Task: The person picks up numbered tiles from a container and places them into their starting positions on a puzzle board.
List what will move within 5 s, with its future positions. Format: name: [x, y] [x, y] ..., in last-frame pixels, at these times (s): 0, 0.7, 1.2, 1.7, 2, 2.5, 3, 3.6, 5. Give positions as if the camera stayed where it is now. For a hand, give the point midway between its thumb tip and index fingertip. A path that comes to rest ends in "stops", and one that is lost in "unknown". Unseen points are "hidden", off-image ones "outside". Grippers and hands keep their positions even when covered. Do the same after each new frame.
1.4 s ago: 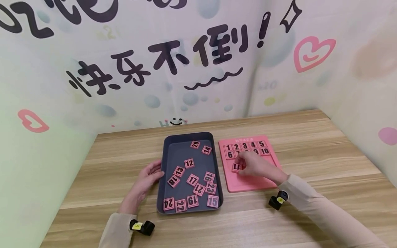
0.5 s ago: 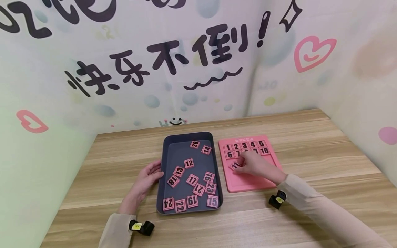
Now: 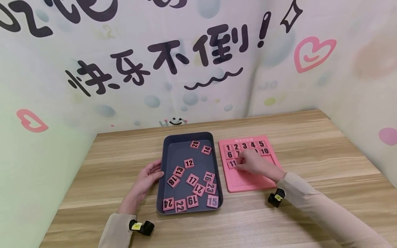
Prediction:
pink number 12 tile: [189, 163] [189, 163] [189, 163] [189, 163] [189, 163] [189, 163] [189, 154] [231, 154] [241, 161]
right hand: [236, 168] [229, 155] [195, 151] [183, 152] [187, 157] [188, 162] [189, 155] [230, 155] [240, 156]

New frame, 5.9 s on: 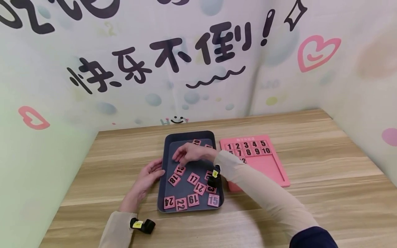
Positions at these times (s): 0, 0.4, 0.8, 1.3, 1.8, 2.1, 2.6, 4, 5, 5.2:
pink number 13 tile: [180, 169] [179, 170] [178, 169] [187, 156] [230, 155] [248, 161] [253, 164] hidden [252, 160] [252, 160]
right hand: [176, 162] [177, 167] [178, 169] [188, 157] [230, 156] [247, 162] [253, 165] [207, 144] [200, 148] [195, 149]

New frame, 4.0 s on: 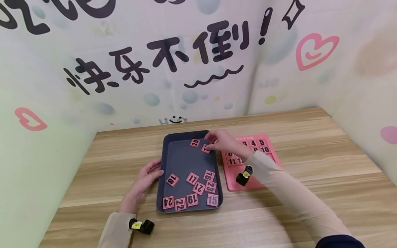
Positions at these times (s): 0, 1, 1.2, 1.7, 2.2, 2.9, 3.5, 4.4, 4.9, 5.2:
pink number 14 tile: [206, 149] hidden hidden [199, 151] [199, 150] [247, 149] [263, 161] [260, 158] stops
right hand: [205, 144] [199, 147] [194, 149] [195, 150] [197, 150] [241, 150] [259, 162] stops

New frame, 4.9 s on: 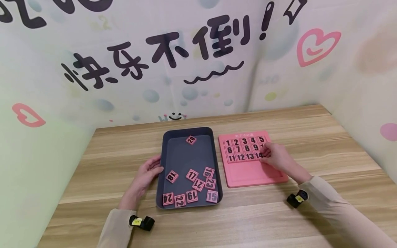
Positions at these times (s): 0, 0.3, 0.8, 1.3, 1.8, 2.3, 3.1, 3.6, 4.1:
pink number 15 tile: [212, 196] [212, 196] [212, 196] [212, 196] [210, 196] [208, 192] [220, 174] [262, 158] [270, 155]
right hand: [260, 157] [260, 157] [239, 158] [203, 187] [205, 196] [202, 191] [215, 177] [257, 160] [266, 155]

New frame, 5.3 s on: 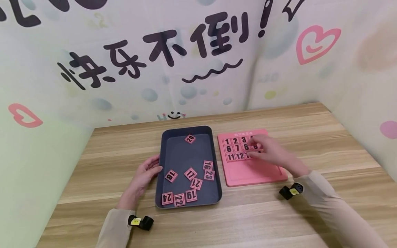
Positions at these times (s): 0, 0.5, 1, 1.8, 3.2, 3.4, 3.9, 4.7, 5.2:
pink number 16 tile: [208, 165] [208, 165] [207, 162] [203, 162] [230, 161] [236, 168] [235, 169] [233, 166] [232, 166]
right hand: [246, 151] [208, 157] [201, 161] [198, 165] [225, 163] [231, 169] stops

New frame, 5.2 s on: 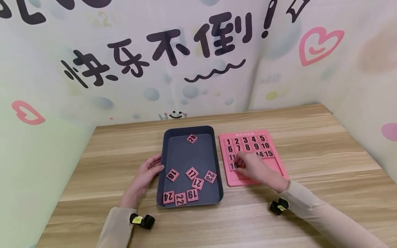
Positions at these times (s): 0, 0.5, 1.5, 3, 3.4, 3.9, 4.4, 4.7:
pink number 17 tile: [192, 174] [192, 174] [192, 174] [232, 162] [246, 167] [247, 169] [246, 167] [243, 165]
right hand: [234, 167] [225, 158] [190, 169] [232, 162] [246, 168] [246, 168] [246, 169] [244, 165]

